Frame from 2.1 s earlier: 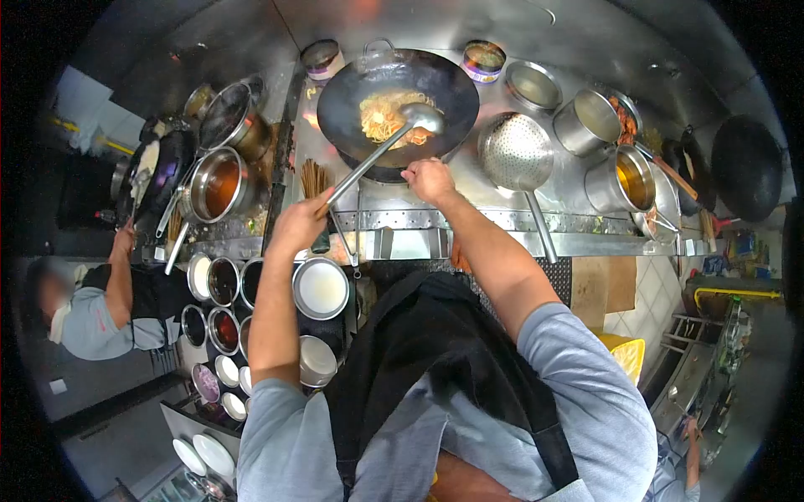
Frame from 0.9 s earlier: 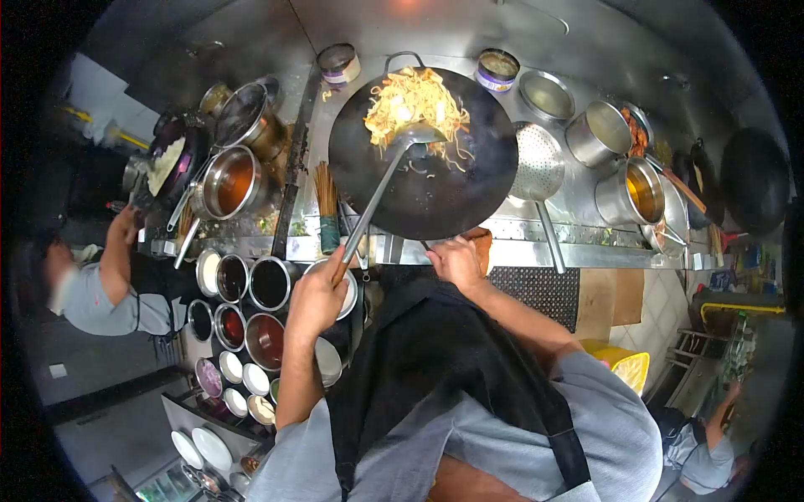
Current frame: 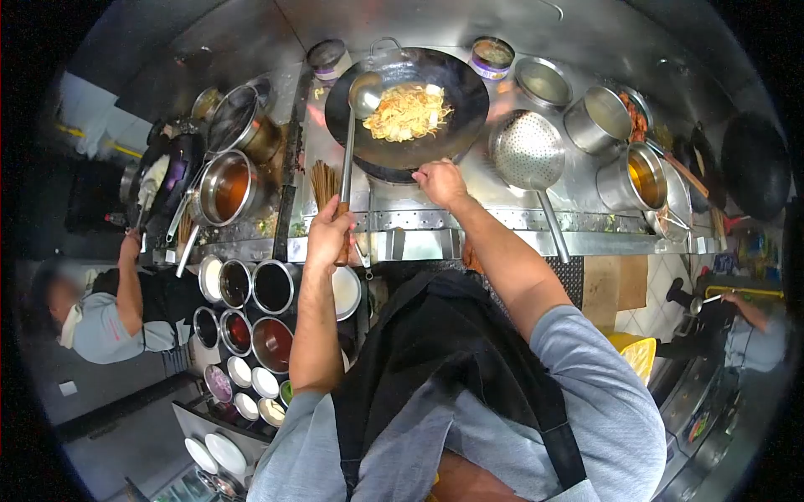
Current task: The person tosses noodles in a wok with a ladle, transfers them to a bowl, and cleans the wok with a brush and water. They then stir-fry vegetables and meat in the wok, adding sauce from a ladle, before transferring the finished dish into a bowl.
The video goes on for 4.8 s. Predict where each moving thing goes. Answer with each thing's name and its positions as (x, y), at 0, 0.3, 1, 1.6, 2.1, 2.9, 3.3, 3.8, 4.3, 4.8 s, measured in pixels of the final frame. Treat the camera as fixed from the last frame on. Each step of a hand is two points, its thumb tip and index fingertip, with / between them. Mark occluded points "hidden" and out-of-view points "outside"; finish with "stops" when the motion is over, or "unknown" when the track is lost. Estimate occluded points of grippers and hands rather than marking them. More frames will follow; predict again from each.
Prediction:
long steel ladle with wooden grip: (349, 157) (344, 147) (373, 138) (456, 138) (572, 112) (590, 141) (624, 159) (622, 217) (617, 241) (597, 217)
left hand: (351, 215)/(337, 196) (334, 196)/(335, 193) (363, 218)/(352, 192) (458, 219)/(458, 203) (411, 318)/(414, 317) (453, 299)/(453, 294) (357, 373)/(352, 368) (296, 393)/(289, 386) (300, 395)/(294, 390) (286, 400)/(284, 397)
right hand: (415, 177)/(422, 178) (415, 176)/(422, 177) (418, 176)/(424, 178) (448, 197)/(445, 188) (571, 134)/(574, 140) (592, 177)/(597, 169) (597, 181)/(600, 183) (603, 218)/(602, 225) (587, 261)/(589, 262) (572, 255)/(576, 251)

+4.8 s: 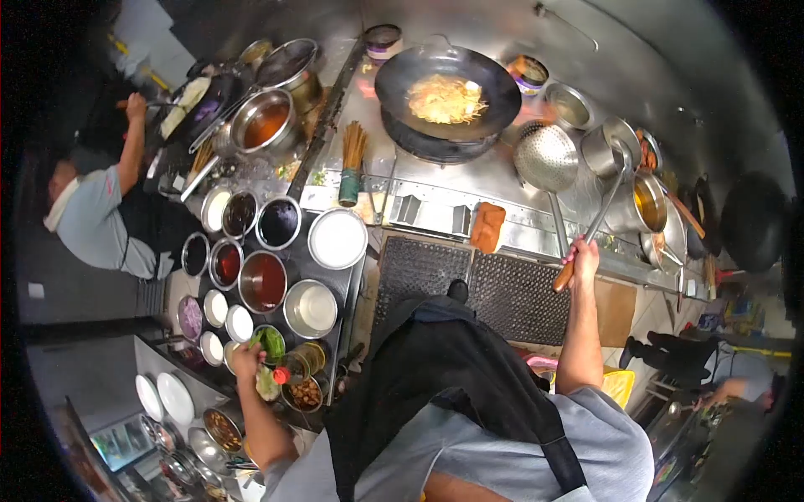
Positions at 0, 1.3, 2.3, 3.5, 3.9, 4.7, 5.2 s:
black wok: (447, 94) (447, 94) (453, 96) (453, 104) (456, 107) (453, 100) (458, 119)
long steel ladle with wooden grip: (603, 210) (625, 191) (416, 127) (414, 136) (418, 131) (421, 117) (420, 138)
stir-fried noodles: (446, 99) (446, 99) (450, 100) (450, 108) (456, 98) (437, 107) (450, 81)
handful of chopped green scallions: (251, 350) (541, 179) (492, 86) hidden hidden hidden hidden
left hand: (258, 344)/(256, 342) (558, 216)/(560, 214) (367, 200)/(368, 172) (351, 203)/(362, 168) (365, 201)/(368, 169) (353, 161)/(371, 135) (375, 208)/(376, 175)
right hand: (577, 241)/(581, 239) (556, 319)/(554, 314) (457, 148)/(462, 150) (450, 155)/(456, 160) (458, 165)/(463, 168) (454, 148)/(455, 152) (453, 199)/(452, 202)

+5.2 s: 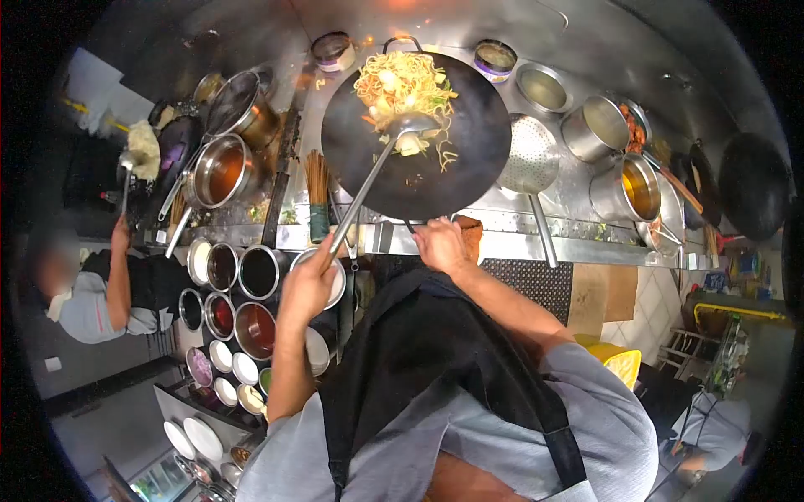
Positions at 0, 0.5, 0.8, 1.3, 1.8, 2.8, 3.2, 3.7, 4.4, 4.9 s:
black wok: (417, 136) (418, 136) (412, 110) (419, 113) (423, 130) (407, 107) (408, 113) (417, 135) (416, 121) (410, 106)
long steel ladle with wooden grip: (368, 184) (378, 176) (362, 158) (359, 181) (357, 180) (371, 112) (365, 164) (370, 185) (351, 193) (347, 129)
stir-fried noodles: (403, 92) (405, 95) (412, 119) (428, 119) (418, 107) (409, 109) (394, 121) (405, 96) (416, 119) (410, 106)
left hand: (335, 270)/(329, 236) (348, 260)/(342, 226) (332, 229)/(326, 199) (319, 270)/(315, 233) (304, 282)/(299, 244) (364, 168)/(355, 149) (304, 230)/(319, 193) (339, 265)/(331, 234) (303, 280)/(300, 243) (345, 195)/(333, 173)
right hand: (418, 235)/(419, 238) (422, 234)/(423, 233) (411, 171)/(413, 171) (418, 175)/(424, 175) (423, 217)/(430, 218) (412, 170)/(417, 171) (412, 173)/(418, 175) (417, 237)/(422, 237) (420, 196)/(426, 200) (464, 211)/(480, 196)

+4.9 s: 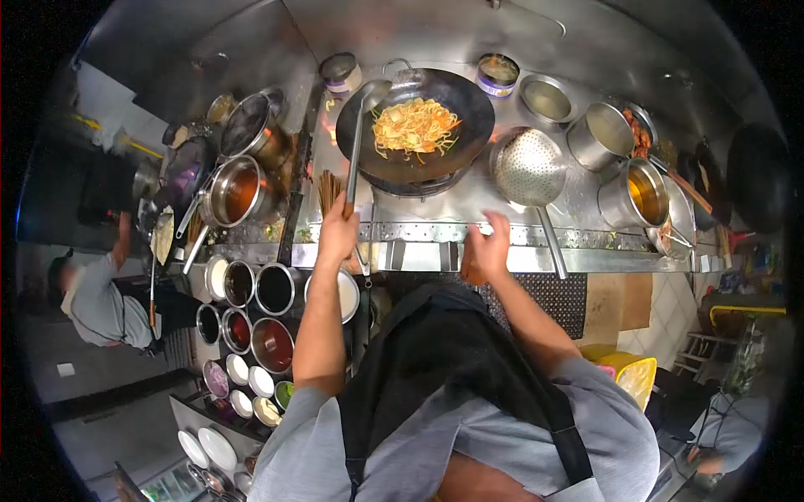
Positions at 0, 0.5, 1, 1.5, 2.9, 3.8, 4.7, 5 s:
black wok: (415, 127) (415, 127) (415, 127) (413, 128) (415, 129) (404, 159) (421, 168) (413, 141)
long steel ladle with wooden grip: (356, 151) (373, 191) (372, 159) (359, 200) (361, 195) (359, 205) (381, 212) (372, 222)
stir-fried noodles: (415, 127) (431, 132) (419, 126) (418, 132) (419, 128) (405, 162) (401, 132) (412, 149)
orange cloth: (470, 266) (481, 255) (475, 209) (442, 192) (438, 188) (425, 200) (436, 280) (431, 234)
left hand: (355, 214)/(344, 193) (358, 274)/(349, 245) (363, 219)/(355, 193) (331, 280)/(327, 247) (332, 263)/(328, 232) (315, 271)/(324, 237) (356, 293)/(351, 261) (340, 299)/(339, 268)
right hand: (471, 227)/(486, 211) (472, 256)/(485, 242) (490, 200)/(470, 200) (435, 177)/(430, 181) (436, 174)/(428, 178) (435, 179)/(424, 184) (445, 254)/(433, 247) (430, 200)/(422, 202)

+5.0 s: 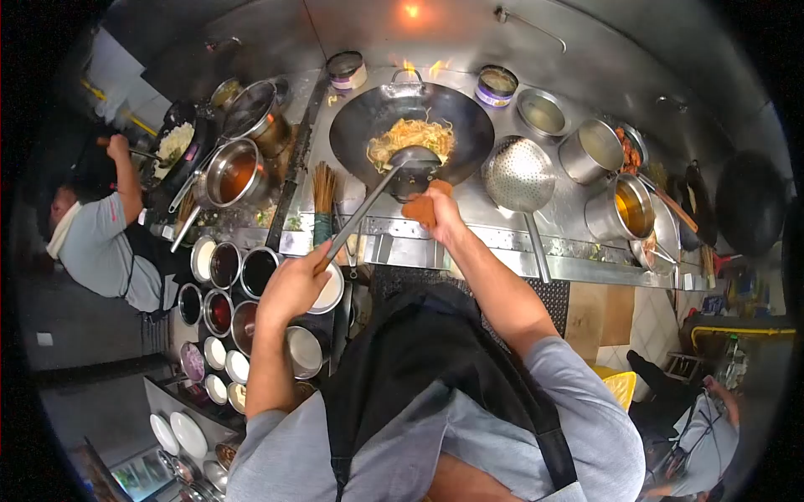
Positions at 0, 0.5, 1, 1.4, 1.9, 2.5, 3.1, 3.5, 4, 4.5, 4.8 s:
black wok: (412, 136) (414, 139) (421, 150) (436, 143) (435, 166) (462, 181) (403, 447) outside outside outside outside
long steel ladle with wooden grip: (367, 203) (372, 200) (368, 204) (352, 191) (401, 225) (455, 261) outside outside outside (534, 501) outside
stir-fried noodles: (411, 141) (415, 141) (417, 149) (440, 133) (438, 178) (438, 178) (360, 409) (375, 483) outside (448, 491) (448, 491)
orange cloth: (426, 205) (426, 208) (436, 229) (446, 252) (451, 259) (517, 247) (552, 367) (503, 401) (477, 415) (422, 429) (421, 426)
left hand: (328, 275)/(330, 246) (332, 266)/(333, 236) (315, 280)/(319, 245) (347, 264)/(339, 236) (381, 266)/(387, 260) (462, 312)/(461, 292) outside outside (611, 475)/(583, 487) (581, 444)/(568, 472) (599, 433)/(587, 466)
right hand: (423, 192)/(414, 195) (425, 192)/(414, 196) (436, 215)/(430, 213) (444, 248)/(448, 235) (450, 254)/(443, 249) (511, 239)/(500, 243) (540, 376)/(512, 368) (491, 415)/(470, 422) (469, 424)/(439, 437) (417, 438)/(393, 450) (414, 438)/(394, 449)

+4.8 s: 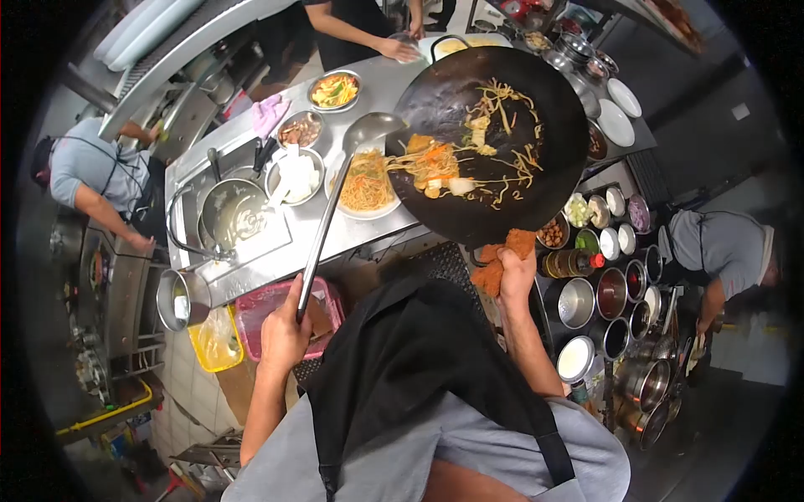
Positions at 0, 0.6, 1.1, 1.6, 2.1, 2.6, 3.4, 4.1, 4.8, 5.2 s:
black wok: (487, 146) (476, 146) (458, 140) (461, 138) (458, 130) (442, 117) (442, 110) (448, 108) (450, 105) (448, 101)
long steel ladle with wooden grip: (329, 213) (441, 216) (405, 141) (380, 189) (339, 213) (308, 209) (303, 215) (335, 213) (309, 213) (345, 208)
orange cloth: (500, 262) (494, 262) (474, 261) (477, 259) (476, 251) (469, 239) (474, 224) (479, 219) (476, 226) (474, 218)
left hand: (304, 316)/(298, 275) (375, 299)/(386, 260) (378, 232)/(375, 191) (323, 274)/(327, 238) (279, 290)/(286, 255) (266, 281)/(272, 245) (260, 279)/(267, 247) (281, 273)/(291, 246) (264, 280)/(270, 250) (295, 278)/(300, 247)
right hand: (502, 250)/(510, 232) (497, 250)/(500, 230) (477, 249)/(485, 226) (478, 247)/(487, 223) (477, 241)/(487, 218) (470, 225)/(478, 210) (474, 212)/(482, 200) (482, 206)/(489, 194) stops

